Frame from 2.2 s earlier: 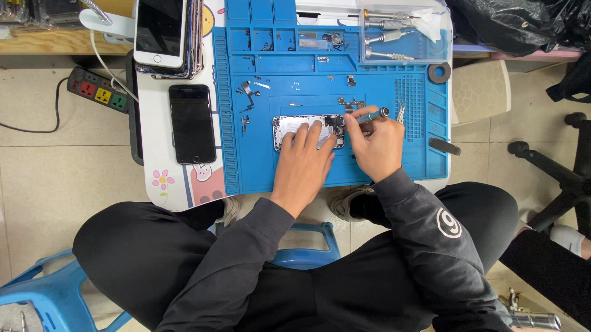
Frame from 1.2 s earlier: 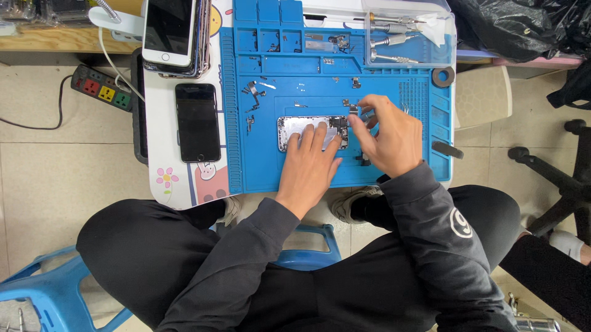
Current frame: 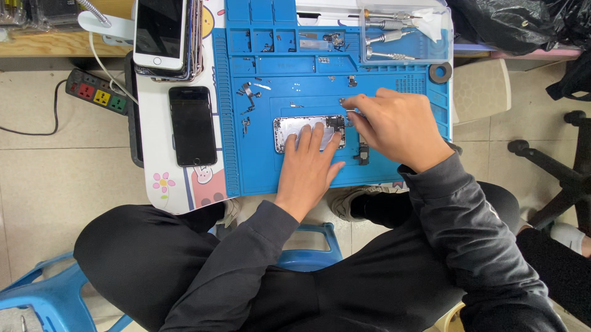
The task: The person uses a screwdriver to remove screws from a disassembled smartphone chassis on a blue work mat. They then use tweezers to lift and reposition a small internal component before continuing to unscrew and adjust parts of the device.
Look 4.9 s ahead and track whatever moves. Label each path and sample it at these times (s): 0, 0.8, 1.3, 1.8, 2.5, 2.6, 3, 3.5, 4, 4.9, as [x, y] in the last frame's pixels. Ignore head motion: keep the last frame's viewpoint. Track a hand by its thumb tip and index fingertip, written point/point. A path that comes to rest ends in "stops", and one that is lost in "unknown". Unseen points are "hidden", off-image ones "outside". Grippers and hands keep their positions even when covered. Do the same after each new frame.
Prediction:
right hand: [355, 110]/[352, 105] [354, 114]/[350, 108] [360, 113]/[358, 111] [352, 114]/[348, 110] [356, 117]/[355, 115] [358, 115]/[358, 114] [357, 117]/[357, 116] [351, 113]/[352, 115] [352, 117]/[351, 108] [360, 115]/[359, 115]

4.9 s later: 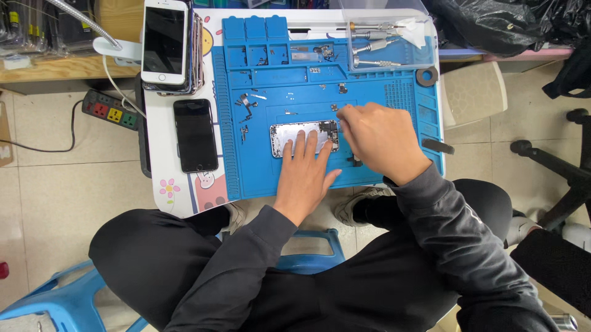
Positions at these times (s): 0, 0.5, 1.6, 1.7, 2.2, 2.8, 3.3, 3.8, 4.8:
blue and silver precision screwdriver: hidden [390, 130] [413, 128] [412, 128] [405, 130] [392, 122] [404, 122] [401, 123] [395, 126]
left hand: [340, 170]/[328, 143] [342, 161]/[331, 136] [337, 154]/[329, 132] [338, 155]/[327, 132] [337, 155]/[326, 131] [336, 159]/[325, 135] [321, 169]/[313, 172] [317, 169]/[314, 174] [322, 147]/[328, 156]
right hand: [348, 119]/[348, 119] [379, 127]/[379, 125] [422, 107]/[408, 117] [422, 109]/[406, 118] [417, 112]/[392, 116] [407, 105]/[374, 114] [396, 107]/[387, 118] [390, 108]/[381, 119] [380, 114]/[370, 126]

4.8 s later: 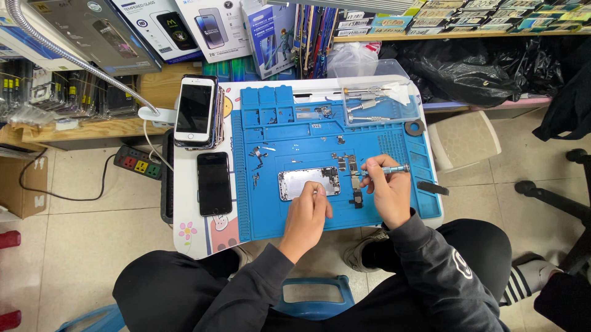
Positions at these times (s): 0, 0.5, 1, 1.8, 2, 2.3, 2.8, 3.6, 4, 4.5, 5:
blue and silver precision screwdriver: [384, 171] [385, 170] [379, 170] [376, 171] [371, 173] [368, 181] [350, 196] [355, 191] [360, 186] [361, 185] [369, 180]
left hand: [321, 190]/[327, 198] [324, 185]/[332, 188] [307, 178]/[316, 184] [308, 178]/[316, 178] [307, 179]/[315, 179] [310, 179]/[318, 177] [311, 178]/[322, 178] [314, 179]/[325, 178] [319, 180]/[329, 179] [321, 183]/[328, 179] [334, 187]/[333, 175]
right hand: [370, 160]/[362, 171] [382, 158]/[367, 168] [385, 159]/[361, 166] [381, 160]/[357, 166] [376, 162]/[353, 168] [349, 176]/[345, 178] [329, 184]/[327, 182] [336, 181]/[333, 180] [338, 180]/[336, 179] [338, 179]/[336, 178] [351, 173]/[347, 175]

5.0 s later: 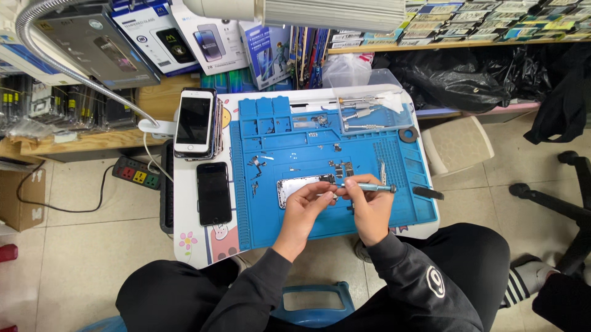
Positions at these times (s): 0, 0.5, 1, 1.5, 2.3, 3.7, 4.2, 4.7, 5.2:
blue and silver precision screwdriver: [367, 186] [372, 180] [355, 182] [351, 184] [346, 184] [336, 175] hidden hidden hidden
left hand: [332, 194]/[331, 182] [331, 199]/[330, 196] [334, 206]/[329, 197] [336, 207]/[330, 195] [335, 214]/[328, 193] [337, 213]/[328, 195] [339, 214]/[328, 195] [340, 214]/[330, 195] [341, 214]/[333, 191]
right hand: [348, 180]/[345, 181] [358, 173]/[353, 178] [343, 181]/[342, 186] [337, 182]/[338, 186] [335, 185]/[337, 187] [331, 179]/[333, 177] [338, 180]/[338, 179] stops

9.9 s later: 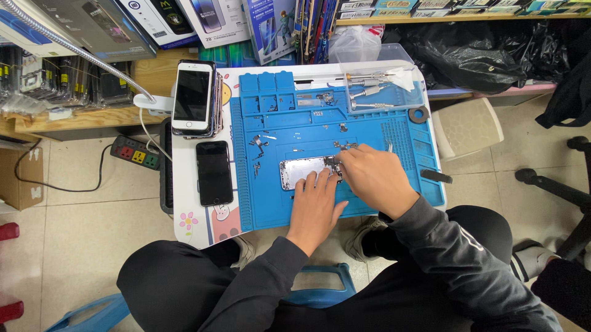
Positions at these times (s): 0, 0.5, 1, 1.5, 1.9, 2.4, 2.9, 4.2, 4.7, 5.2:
blue and silver precision screwdriver: hidden hidden hidden hidden hidden hidden [392, 135] [426, 138] [421, 136] [420, 134]
left hand: [347, 202]/[335, 178] [346, 202]/[335, 178] [347, 203]/[335, 177] [346, 203]/[336, 176] [347, 203]/[335, 176] [346, 203]/[333, 176] [348, 197]/[338, 173] [300, 191]/[294, 193] [290, 194]/[290, 198] [286, 190]/[288, 203]
right hand: [344, 164]/[347, 165] [341, 162]/[342, 163] [343, 164]/[346, 165] [342, 163]/[345, 162] [344, 162]/[346, 162] [341, 161]/[344, 162] [392, 133]/[390, 131] [425, 146]/[428, 135] [420, 144]/[424, 133] [412, 139]/[425, 131]

